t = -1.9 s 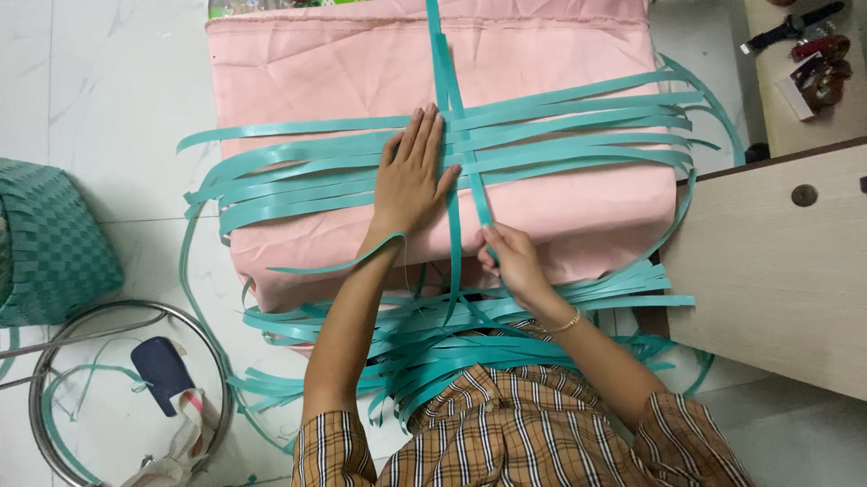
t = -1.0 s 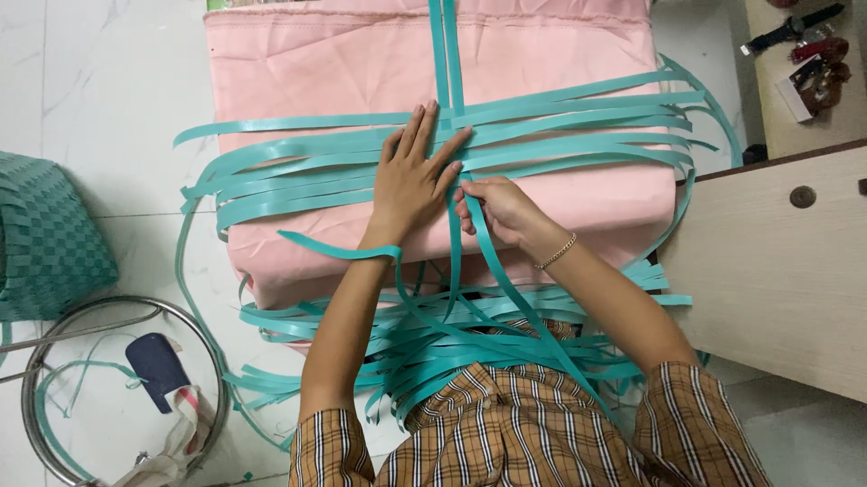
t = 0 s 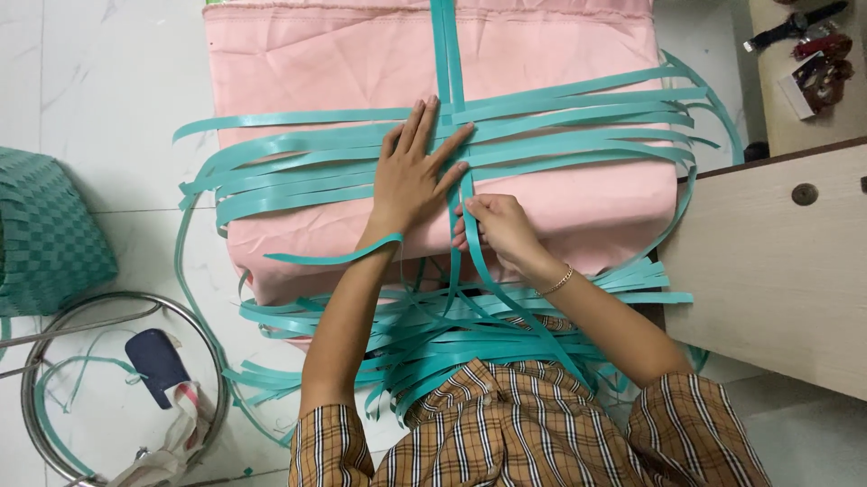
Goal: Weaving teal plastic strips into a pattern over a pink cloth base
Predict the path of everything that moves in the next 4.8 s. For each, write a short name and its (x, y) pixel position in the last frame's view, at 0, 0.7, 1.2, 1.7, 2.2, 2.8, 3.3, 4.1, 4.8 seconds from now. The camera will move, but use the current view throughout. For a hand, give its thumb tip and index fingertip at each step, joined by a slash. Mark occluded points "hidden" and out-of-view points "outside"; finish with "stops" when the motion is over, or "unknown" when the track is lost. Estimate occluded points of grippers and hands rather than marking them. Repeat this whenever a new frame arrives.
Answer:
teal plastic strip (lengthwise): (473, 237) (472, 241) (473, 249) (478, 248) (473, 257) stops
right hand: (470, 201)/(458, 210) (486, 257)/(483, 262) (478, 270)/(473, 276) (561, 346)/(566, 342) (597, 355)/(570, 361) (615, 323)/(622, 321) (751, 316)/(718, 313) (643, 335)/(652, 349) (661, 373)/(657, 368)

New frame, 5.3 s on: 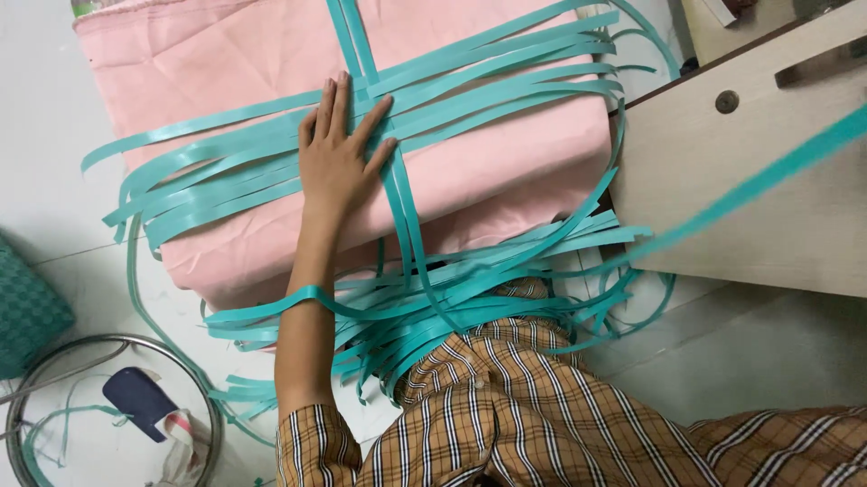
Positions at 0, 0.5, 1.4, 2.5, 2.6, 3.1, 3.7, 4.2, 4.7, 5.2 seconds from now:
teal plastic strip (lengthwise): hidden hidden hidden hidden hidden hidden hidden (501, 287) (524, 282) (755, 84)
bunch of loose teal strips: (417, 303) (417, 303) (417, 303) (389, 318) (402, 313) (391, 313) (413, 311) (392, 316) stops

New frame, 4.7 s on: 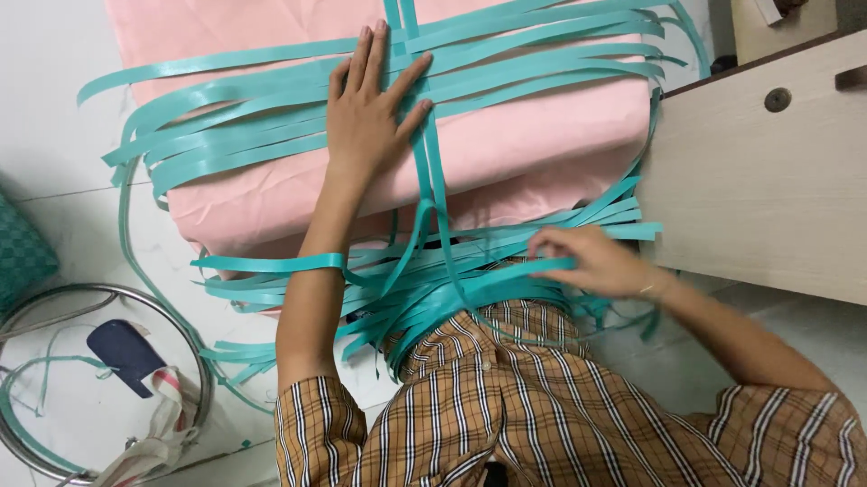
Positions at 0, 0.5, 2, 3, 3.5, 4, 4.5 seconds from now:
teal plastic strip (lengthwise): (549, 265) (835, 76) (425, 121) (508, 257) (493, 252) (496, 250) (487, 248)
right hand: (544, 274)/(535, 255) (837, 117)/(808, 131) (433, 16)/(462, 40) (512, 198)/(511, 165) (504, 176)/(523, 140) (511, 186)/(522, 150) (514, 162)/(536, 130)

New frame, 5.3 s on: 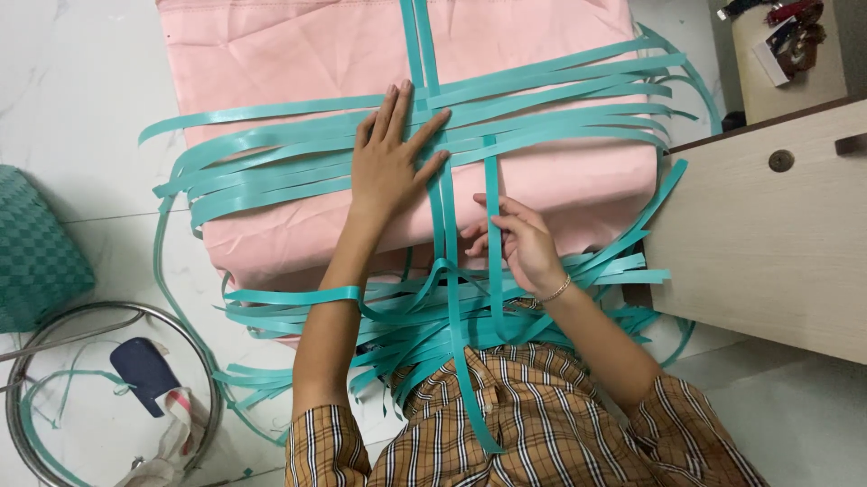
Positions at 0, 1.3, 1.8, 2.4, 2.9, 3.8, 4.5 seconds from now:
teal plastic strip (lengthwise): (496, 277) (465, 229) (457, 240) (457, 240) (457, 240) (460, 246) (489, 239)
right hand: (498, 219)/(474, 194) (464, 151)/(492, 114) (497, 110)/(499, 117) (505, 106)/(505, 113) (504, 136)/(500, 112) (483, 189)/(486, 163) (494, 160)/(496, 168)

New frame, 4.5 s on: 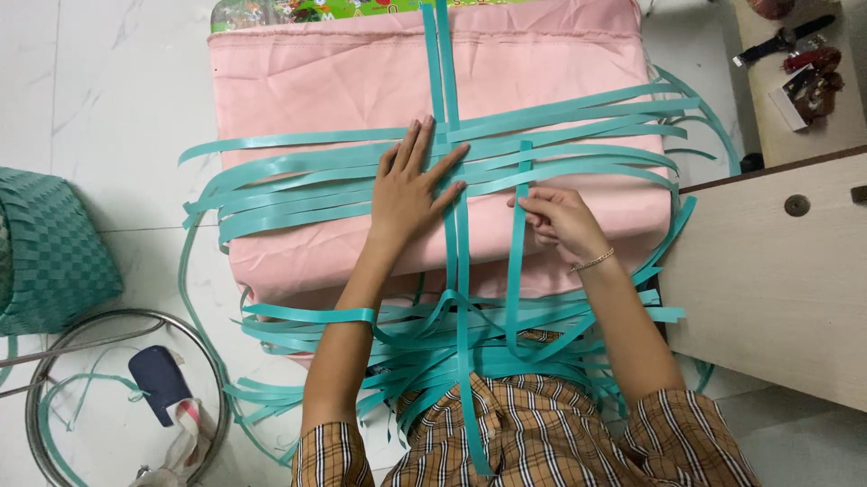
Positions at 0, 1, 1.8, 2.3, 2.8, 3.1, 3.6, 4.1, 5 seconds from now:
teal plastic strip (lengthwise): (515, 271) (490, 266) (508, 263) (484, 264) stops
right hand: (522, 195)/(523, 203) (552, 149)/(561, 154) (525, 152)/(525, 147) (523, 148)/(524, 129) (520, 148)/(526, 132) (532, 131)/(532, 129) (531, 123)/(532, 112) (527, 147)/(526, 124) (490, 226)/(494, 242)

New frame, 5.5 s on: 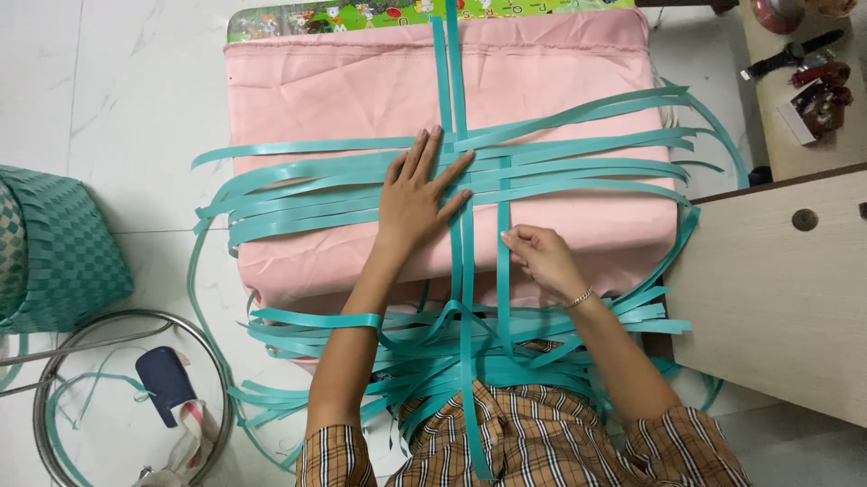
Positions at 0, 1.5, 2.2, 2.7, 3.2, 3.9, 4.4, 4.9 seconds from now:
right hand: (506, 238)/(505, 249) (498, 188)/(512, 142) (513, 142)/(515, 123) (490, 128)/(485, 114) (549, 119)/(540, 108) (535, 119)/(533, 102) (515, 79)/(509, 76) (494, 84)/(492, 67)

